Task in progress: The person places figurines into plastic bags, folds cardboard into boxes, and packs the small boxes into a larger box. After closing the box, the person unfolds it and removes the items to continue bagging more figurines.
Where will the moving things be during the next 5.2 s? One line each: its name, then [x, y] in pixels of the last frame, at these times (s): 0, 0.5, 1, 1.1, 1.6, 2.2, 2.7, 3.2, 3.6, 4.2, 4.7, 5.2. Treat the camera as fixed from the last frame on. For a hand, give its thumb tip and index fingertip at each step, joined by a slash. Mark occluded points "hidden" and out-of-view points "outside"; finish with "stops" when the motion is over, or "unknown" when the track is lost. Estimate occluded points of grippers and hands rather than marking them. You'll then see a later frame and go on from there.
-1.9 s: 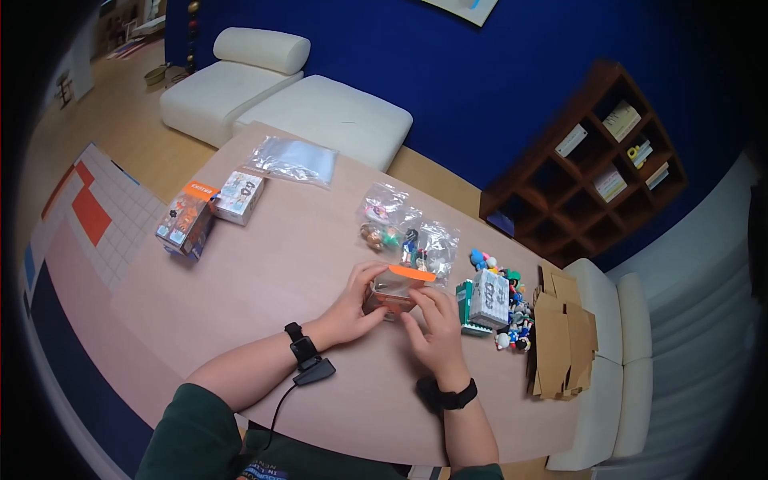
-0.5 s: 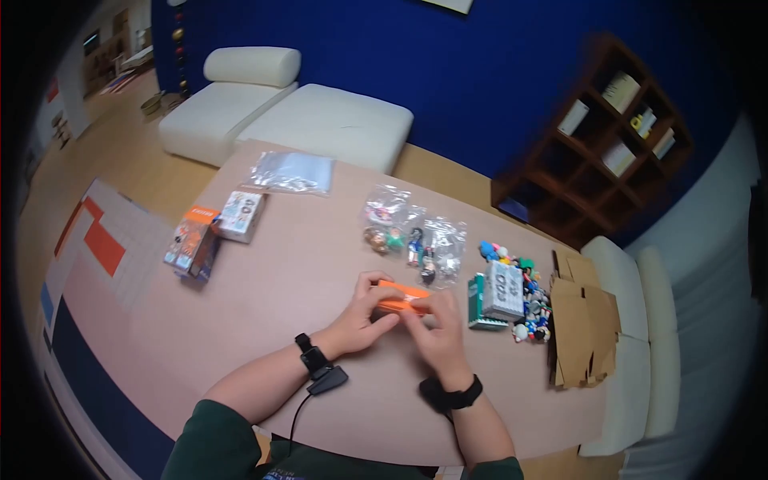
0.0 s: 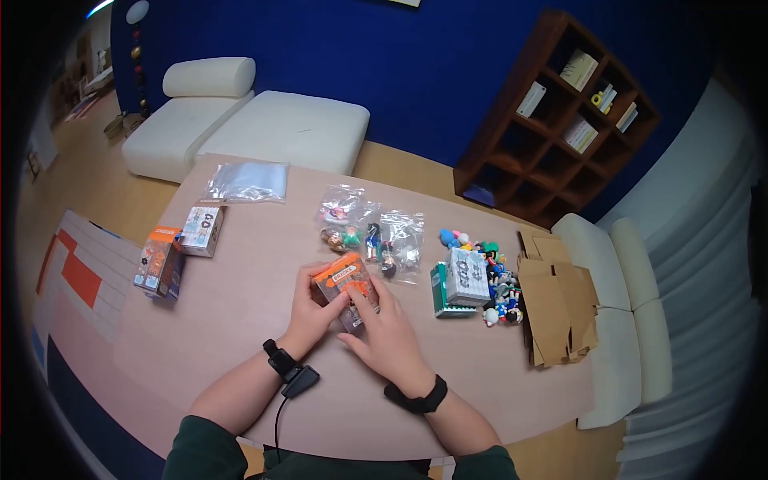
orange and gray toy box: [347, 290] [489, 252] [478, 267] stops
white and brown toy box: [202, 229] [202, 229] [202, 229] [202, 229] [202, 229] [202, 228] [294, 263] [325, 268] [375, 272] [376, 295] [378, 309] [376, 308]
left hand: [346, 296]/[331, 266] [347, 294]/[353, 270] [346, 293]/[354, 278] [346, 295]/[355, 279] [341, 291]/[346, 271] [241, 253]/[224, 216] [305, 283]/[272, 248] [323, 291]/[302, 243] [367, 324]/[365, 285] [378, 311]/[358, 262] [376, 316]/[379, 283] [366, 317]/[357, 291]
right hand: [347, 334]/[350, 287] [473, 272]/[497, 245] [403, 325]/[402, 307] [385, 334]/[376, 327] [411, 315]/[400, 304] [414, 312]/[403, 300] unknown

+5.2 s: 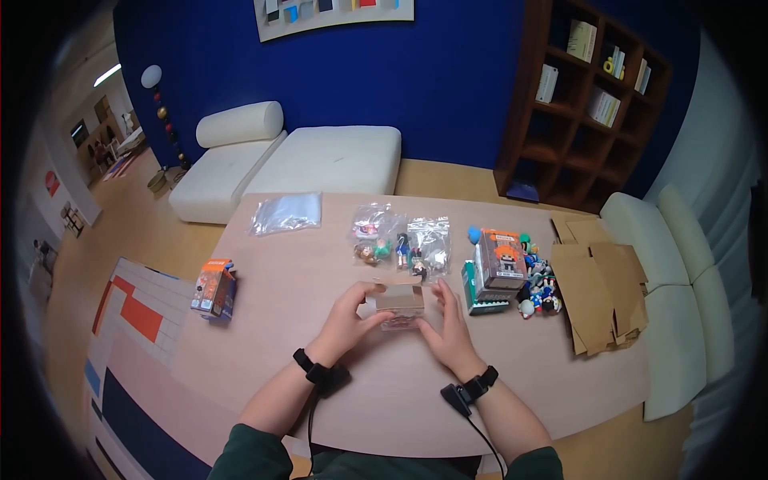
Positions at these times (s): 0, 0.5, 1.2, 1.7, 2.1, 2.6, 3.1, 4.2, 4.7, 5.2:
white and brown toy box: [400, 307] [373, 296] [338, 289] [336, 290] [337, 291] [339, 292] [342, 293] [368, 311] [369, 310] [359, 315]
bagged black and white figurine: [419, 264] [419, 264] [412, 287] [427, 315] [430, 316] [437, 313] [441, 342] [424, 350] [373, 319] [367, 312]
left hand: [390, 316]/[380, 293] [369, 310]/[360, 284] [338, 293]/[328, 278] [335, 288]/[326, 275] [334, 287]/[325, 275] [338, 291]/[328, 277] [337, 291]/[328, 278] [375, 331]/[367, 294] stops
right hand: [421, 322]/[439, 280] [400, 326]/[407, 284] [406, 313]/[410, 294] [408, 342]/[421, 323] [432, 329]/[440, 324] [437, 338]/[445, 320] [445, 327]/[450, 321] [440, 347]/[429, 329] [392, 327]/[384, 307] [378, 321]/[379, 305]

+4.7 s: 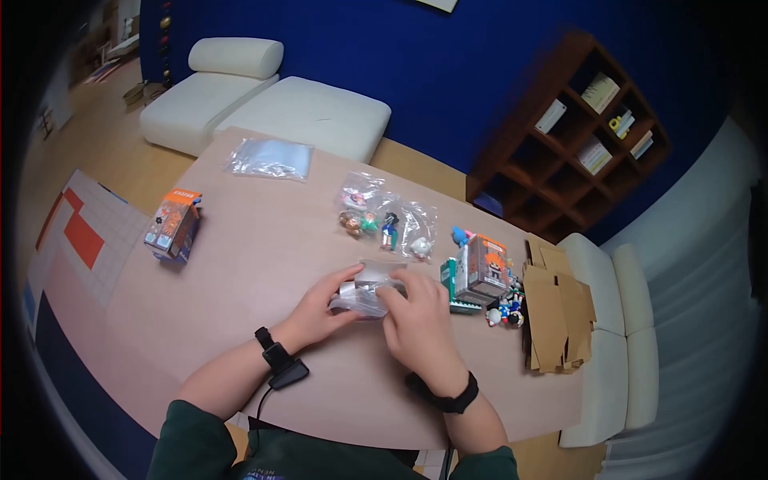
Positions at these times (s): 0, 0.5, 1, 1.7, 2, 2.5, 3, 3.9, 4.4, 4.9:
white and brown toy box: [373, 290] [370, 295] [375, 291] [335, 250] [349, 265] [347, 267] [344, 266] [347, 266] [359, 271] [365, 288]
bagged white figurine: [420, 240] [420, 240] [420, 240] [419, 234] [400, 270] [395, 308] [403, 293] [405, 290] [404, 308] [358, 286]
left hand: [358, 316]/[359, 268] [361, 315]/[358, 265] [361, 315]/[357, 264] [321, 267]/[292, 217] [335, 280]/[314, 227] [333, 279]/[310, 226] [331, 275]/[298, 221] [337, 277]/[303, 222] [345, 292]/[322, 231] [357, 312]/[343, 247]
right hand: [390, 312]/[388, 290] [379, 303]/[385, 287] [367, 309]/[372, 285] [398, 267]/[415, 239] [396, 293]/[406, 263] [388, 328]/[395, 305] [399, 306]/[408, 293] [403, 304]/[415, 291] [406, 321]/[409, 302] [380, 298]/[376, 281]

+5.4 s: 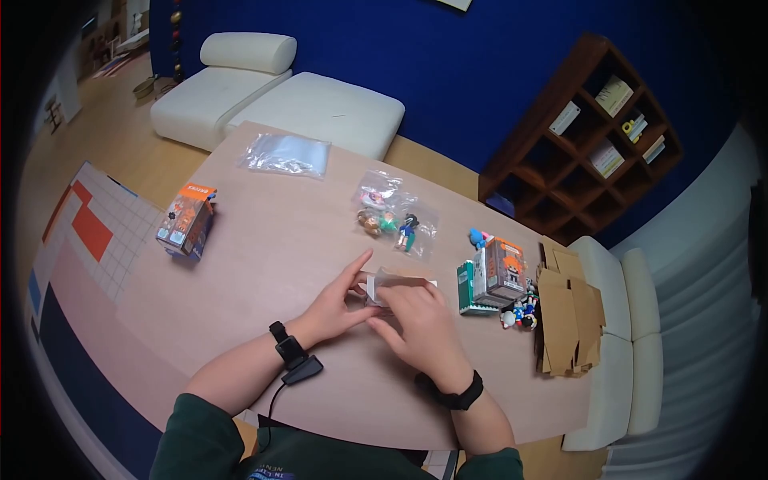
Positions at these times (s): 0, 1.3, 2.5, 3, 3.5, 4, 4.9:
white and brown toy box: [394, 290] [398, 297] [397, 298] [388, 284] [400, 281] [537, 255] [518, 262]
left hand: [379, 313]/[368, 250] [377, 310]/[385, 287] [376, 303]/[390, 281] [378, 305]/[360, 244] [391, 288]/[381, 256] [536, 257]/[521, 221] [450, 251]/[451, 221]
right hand: [372, 323]/[384, 297] [414, 321]/[428, 293] [411, 306]/[410, 288] [402, 310]/[412, 284] [411, 307]/[413, 289] [422, 304]/[417, 292] [412, 300]/[407, 294]

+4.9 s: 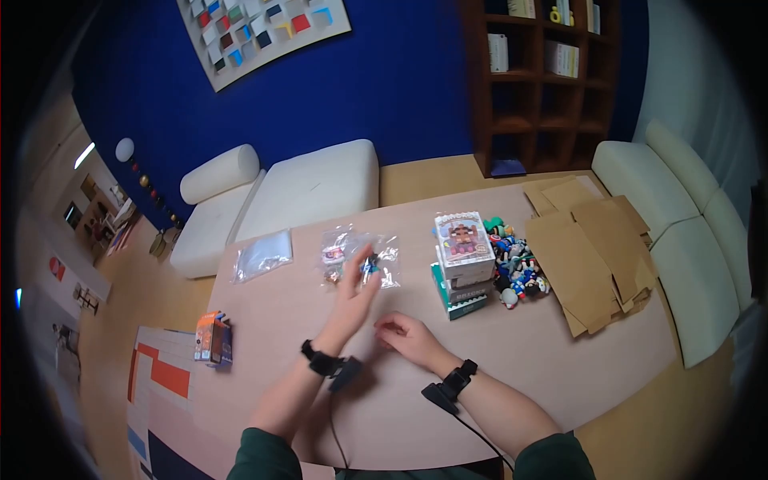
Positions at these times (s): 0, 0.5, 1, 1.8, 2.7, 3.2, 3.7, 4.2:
orange and gray toy box: [210, 337] [214, 331] [249, 312] [370, 325] [368, 325] [365, 324] [367, 324] [319, 309]
left hand: [376, 275]/[369, 247] [221, 340]/[202, 321] [256, 315]/[218, 287] [350, 339]/[345, 307] [363, 341]/[359, 309] [368, 344]/[356, 304] [368, 348]/[358, 310] [325, 326]/[295, 298]
right hand: [379, 331]/[376, 326] [378, 335]/[374, 332] [380, 335]/[374, 332] [376, 338]/[384, 302] [374, 342]/[379, 312] [372, 342]/[366, 324] [373, 342]/[373, 329] [374, 342]/[369, 319]

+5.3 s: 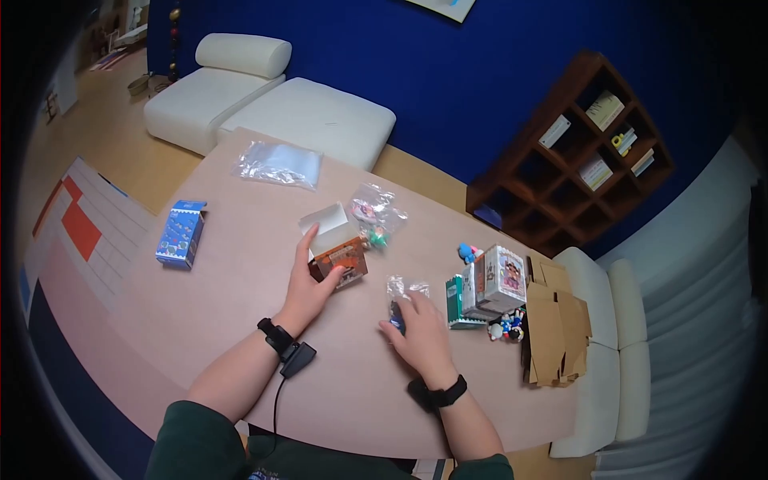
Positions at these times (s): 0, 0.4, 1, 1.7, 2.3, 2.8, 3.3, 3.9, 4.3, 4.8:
orange and gray toy box: [337, 253] [351, 268] [352, 269] [353, 270] [356, 273] [358, 276] [372, 289] [393, 311] [394, 313] [322, 243]
bagged blue and green figurine: [402, 305] [396, 315] [411, 317] [417, 317] [416, 312] [420, 322] [413, 323] [390, 316] [384, 319] hidden
left hand: [341, 270]/[319, 226] [353, 287]/[332, 239] stops
right hand: [386, 323]/[401, 297] [387, 343]/[394, 312] [424, 326]/[428, 321] [432, 345]/[428, 327] [418, 309]/[425, 288] [417, 337]/[423, 306] [412, 337]/[416, 319] [396, 330]/[402, 311] [387, 342]/[397, 334] [403, 309]/[404, 299]

